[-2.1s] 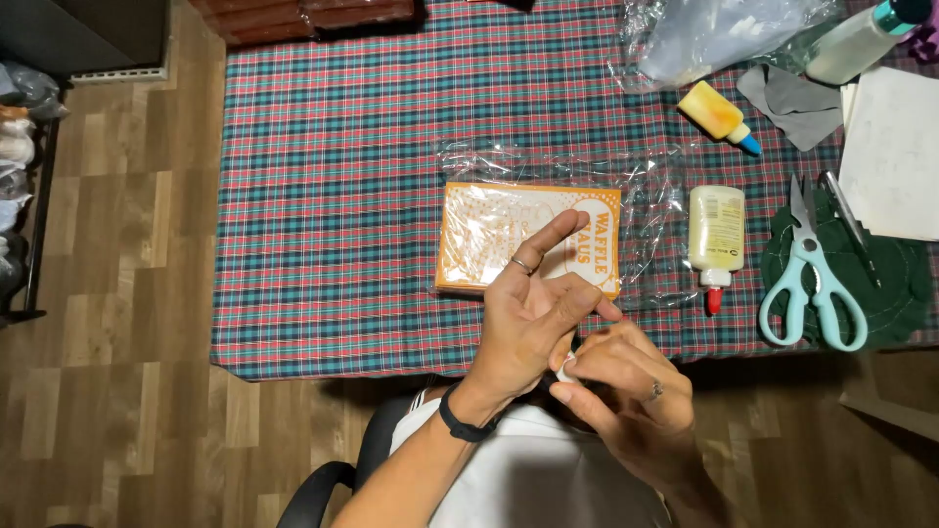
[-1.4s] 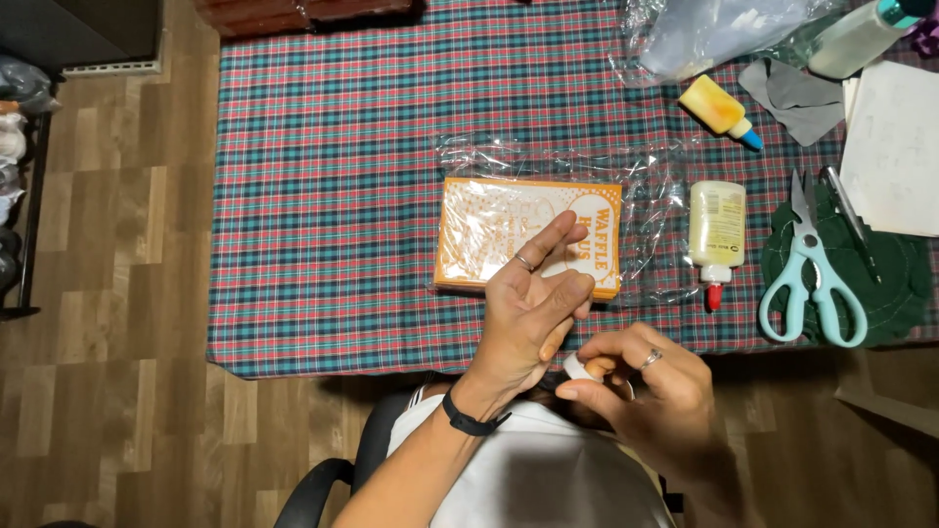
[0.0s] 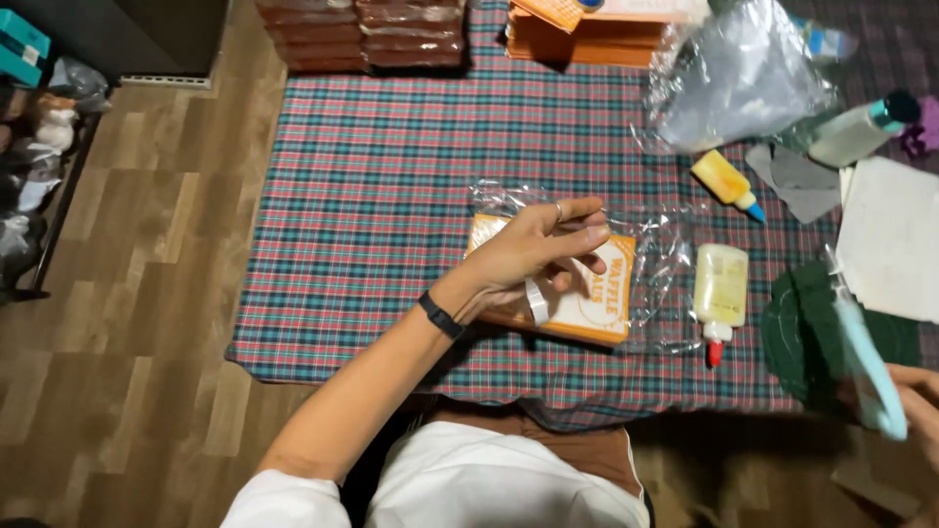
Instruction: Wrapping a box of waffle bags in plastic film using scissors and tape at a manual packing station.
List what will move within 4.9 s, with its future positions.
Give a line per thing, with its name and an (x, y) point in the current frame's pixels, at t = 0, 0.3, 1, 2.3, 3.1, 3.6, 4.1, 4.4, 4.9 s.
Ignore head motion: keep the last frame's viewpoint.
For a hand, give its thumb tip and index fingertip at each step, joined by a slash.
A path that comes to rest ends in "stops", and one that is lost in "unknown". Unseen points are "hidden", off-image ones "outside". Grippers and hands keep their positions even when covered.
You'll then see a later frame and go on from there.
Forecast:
small white tape roll: (536, 302) (537, 298) (531, 319) (555, 303) (576, 314) (587, 308) (590, 328) (605, 359) (605, 371)
light blue scissors: (854, 326) (749, 349) (635, 324) (645, 310) (675, 330) (746, 348) (795, 314) (822, 290) (822, 290)
left hand: (601, 236)/(605, 205) (604, 238)/(602, 213) (624, 274)/(626, 230) (615, 203)/(620, 222) (533, 192)/(622, 212) (530, 188)/(634, 209) (550, 207)/(651, 233) (580, 234)/(679, 259) (585, 246)/(665, 239)
right hand: (864, 387)/(854, 384) (754, 423)/(780, 346) (686, 380)/(698, 322) (687, 372)/(700, 317) (697, 394)/(710, 347) (741, 422)/(762, 341) (781, 377)/(839, 342) (759, 327)/(770, 305) (722, 306)/(726, 298)

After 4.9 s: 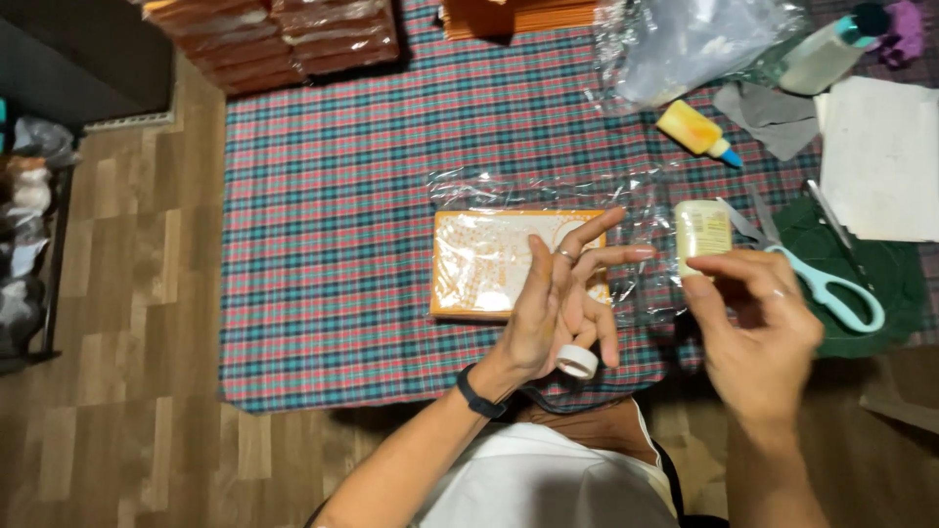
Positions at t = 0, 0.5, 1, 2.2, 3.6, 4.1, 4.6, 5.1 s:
small white tape roll: (577, 362) (578, 359) (568, 361) (537, 405) (562, 392) (550, 360) (577, 337) (572, 364)
left hand: (533, 238)/(623, 212) (544, 247)/(622, 213) (580, 265)/(631, 266) (628, 352)/(670, 362) (599, 288)/(612, 239) (510, 273)/(489, 207) (571, 352)/(485, 232) (577, 361)/(501, 222)
right hand: (692, 272)/(695, 264) (584, 333)/(566, 314) (604, 371)/(608, 372) (702, 328)/(719, 344) (736, 245)/(745, 198) (564, 378)/(579, 346) (592, 360)/(614, 321) (593, 362)/(576, 344)

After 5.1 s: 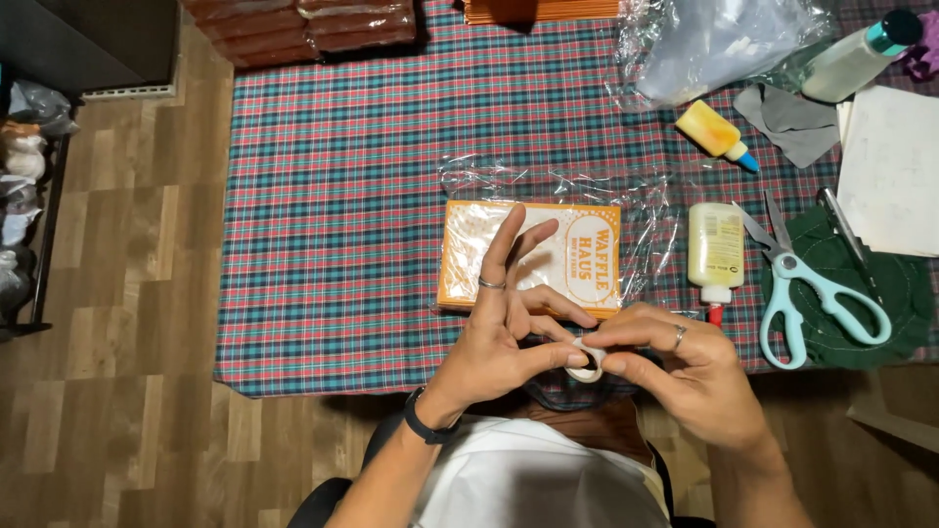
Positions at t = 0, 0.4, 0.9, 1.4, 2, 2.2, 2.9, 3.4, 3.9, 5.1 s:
small white tape roll: (585, 361) (582, 358) (587, 377) (594, 353) (597, 369) (581, 331) (604, 357) (597, 339) (596, 335) hidden
left hand: (591, 358)/(521, 212) (588, 352)/(518, 215) (579, 363)/(504, 216) (591, 351)/(550, 227) (579, 357)/(588, 229) (587, 364)/(605, 239) (620, 390)/(606, 235) (630, 381)/(625, 247) (624, 347)/(598, 218) (614, 306)/(538, 181)
right hand: (605, 360)/(588, 341) (606, 354)/(599, 347) (662, 385)/(656, 386) (634, 359)/(630, 358) (621, 356)/(614, 341) (616, 353)/(607, 337) (651, 349)/(642, 332) (629, 331)/(619, 317) (633, 330)/(628, 314) (645, 320)/(686, 253)

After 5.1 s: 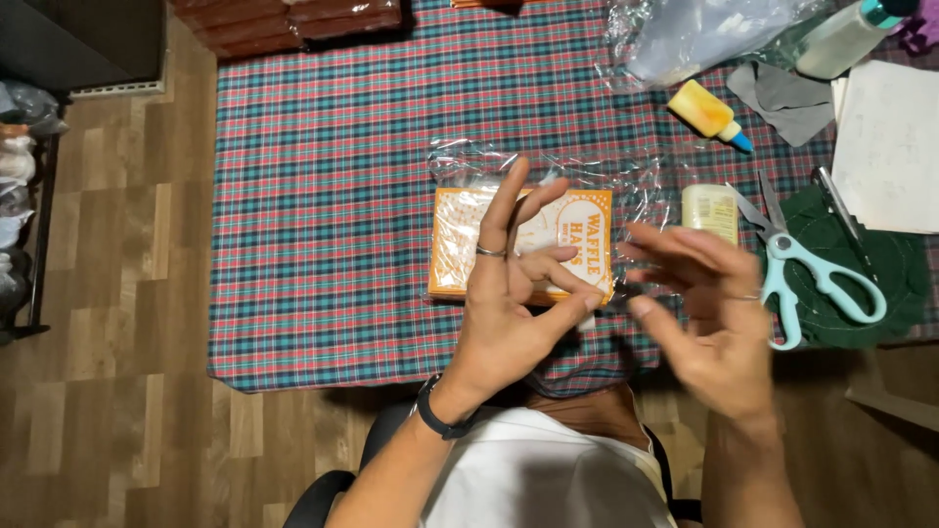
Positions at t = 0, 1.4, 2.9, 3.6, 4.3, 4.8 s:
small white tape roll: hidden hidden (714, 149) (740, 129) (768, 107) (768, 107)
light blue scissors: (784, 249) (784, 249) (798, 190) (821, 168) (791, 172) (791, 172)
left hand: (603, 294)/(522, 168) (719, 160)/(699, 7) (755, 107)/outside (483, 101)/outside (475, 191)/(414, 111) (446, 193)/(383, 127)
right hand: (635, 307)/(675, 238) (784, 323)/(842, 284) (809, 249)/(850, 206) (821, 240)/(882, 197) (538, 237)/(535, 188) (533, 247)/(540, 239)

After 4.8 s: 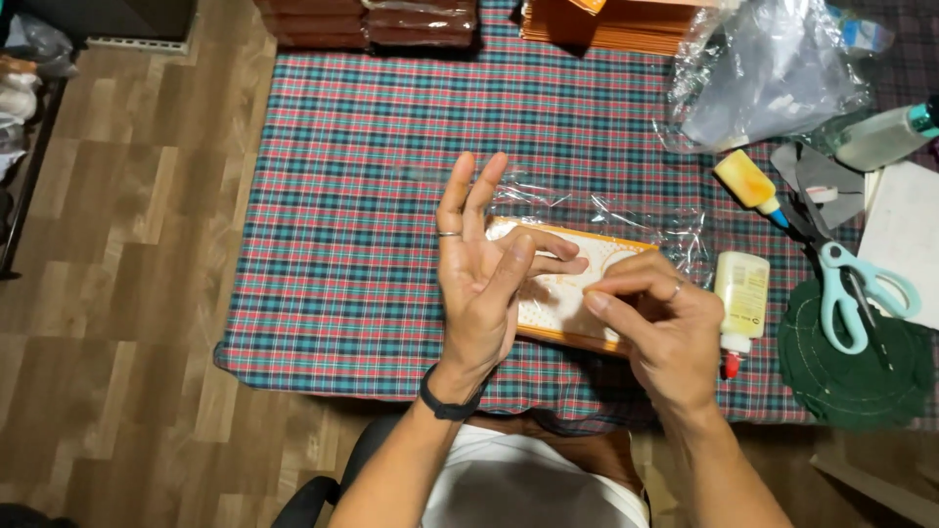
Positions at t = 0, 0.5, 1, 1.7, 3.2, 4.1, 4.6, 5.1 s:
stack of orange waffle bags in clear plastic: (563, 287) (563, 287) (563, 287) (563, 287) (563, 287) (594, 290) (595, 272) (587, 271)
left hand: (530, 239)/(469, 159) (535, 245)/(458, 157) (581, 279)/(498, 172) (594, 322)/(587, 198) (456, 214)/(357, 129) (509, 197)/(365, 46) (507, 212)/(381, 85) (450, 208)/(405, 131)
right hand: (588, 298)/(597, 292) (643, 309)/(651, 312) (641, 352)/(661, 349) (577, 449)/(604, 431) (680, 271)/(699, 210) (738, 289)/(747, 267) (704, 326)/(733, 231) (735, 276)/(726, 281)

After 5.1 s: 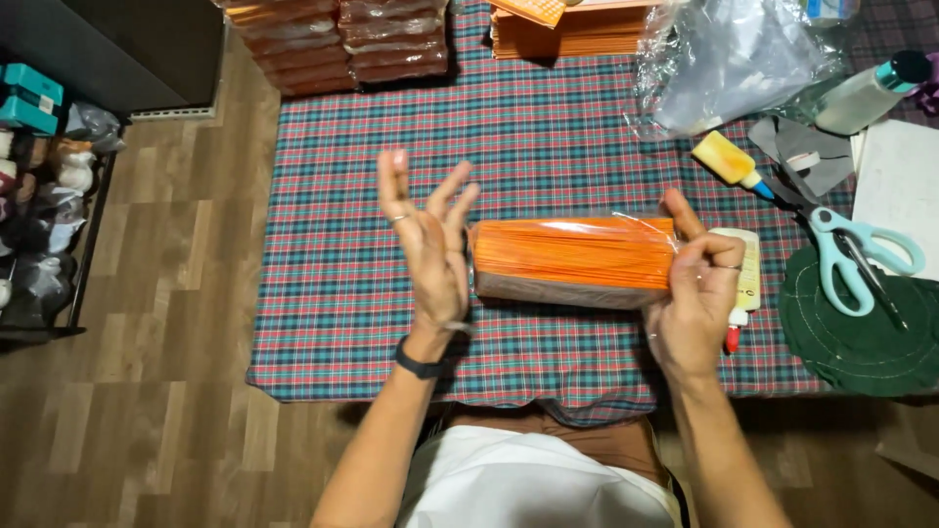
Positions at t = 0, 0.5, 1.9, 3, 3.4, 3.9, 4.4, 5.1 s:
stack of orange waffle bags in clear plastic: (572, 261) (575, 258) (558, 258) (601, 239) (607, 243) (611, 247) (605, 244) (640, 254)
left hand: (420, 211)/(382, 152) (556, 265)/(434, 151) (658, 225)/(654, 114) (530, 213)/(440, 159) (533, 218)/(438, 171) (539, 223)/(464, 184) (534, 214)/(447, 176) (620, 223)/(530, 116)
right hand: (699, 245)/(694, 252) (688, 246)/(687, 255) (666, 242)/(675, 237) (624, 262)/(664, 179) (616, 273)/(657, 182) (636, 262)/(673, 188) (595, 290)/(763, 120) (606, 295)/(722, 29)

